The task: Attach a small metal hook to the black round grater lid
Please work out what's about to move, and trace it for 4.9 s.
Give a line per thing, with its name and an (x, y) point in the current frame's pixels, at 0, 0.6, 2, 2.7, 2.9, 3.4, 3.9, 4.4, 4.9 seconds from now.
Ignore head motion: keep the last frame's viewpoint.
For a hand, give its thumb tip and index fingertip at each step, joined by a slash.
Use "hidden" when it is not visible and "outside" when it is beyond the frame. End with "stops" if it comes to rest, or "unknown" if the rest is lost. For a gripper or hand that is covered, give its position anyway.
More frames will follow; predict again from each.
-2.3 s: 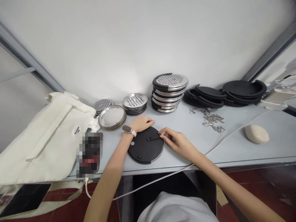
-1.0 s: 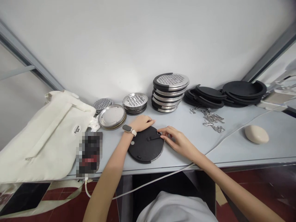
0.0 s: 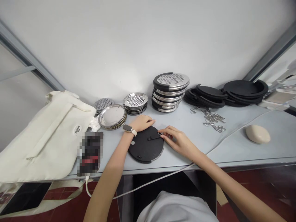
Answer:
right hand: (164, 136)/(157, 134) (163, 136)/(159, 134) (164, 136)/(156, 132) (164, 136)/(158, 133) (164, 135)/(158, 133) (165, 134)/(159, 132) (165, 134)/(160, 134) (165, 133)/(161, 135) (166, 132)/(163, 133)

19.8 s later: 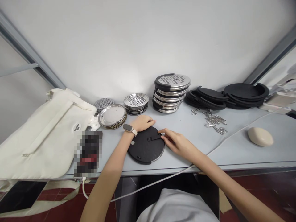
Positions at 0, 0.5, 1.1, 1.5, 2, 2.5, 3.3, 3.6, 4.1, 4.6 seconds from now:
right hand: (164, 138)/(158, 135) (164, 137)/(159, 134) (164, 137)/(157, 134) (164, 138)/(157, 132) (164, 138)/(157, 134) (164, 139)/(159, 135) (164, 138)/(159, 135) (164, 138)/(158, 134) (165, 136)/(164, 138) (165, 136)/(165, 140)

